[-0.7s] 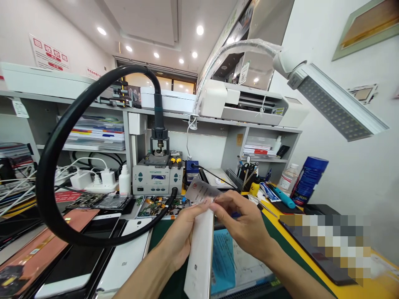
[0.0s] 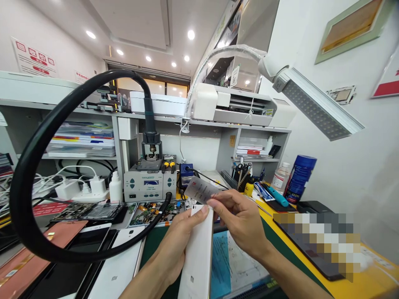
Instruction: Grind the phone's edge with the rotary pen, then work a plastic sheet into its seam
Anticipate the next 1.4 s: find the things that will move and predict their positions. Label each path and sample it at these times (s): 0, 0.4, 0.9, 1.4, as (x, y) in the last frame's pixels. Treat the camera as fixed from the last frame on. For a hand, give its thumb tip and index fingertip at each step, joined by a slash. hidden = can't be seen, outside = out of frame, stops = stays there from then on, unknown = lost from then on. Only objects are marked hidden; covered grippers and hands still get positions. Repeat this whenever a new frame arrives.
right hand: (210, 202)/(211, 203) (211, 197)/(213, 199) (212, 198)/(215, 201) (215, 195)/(218, 203)

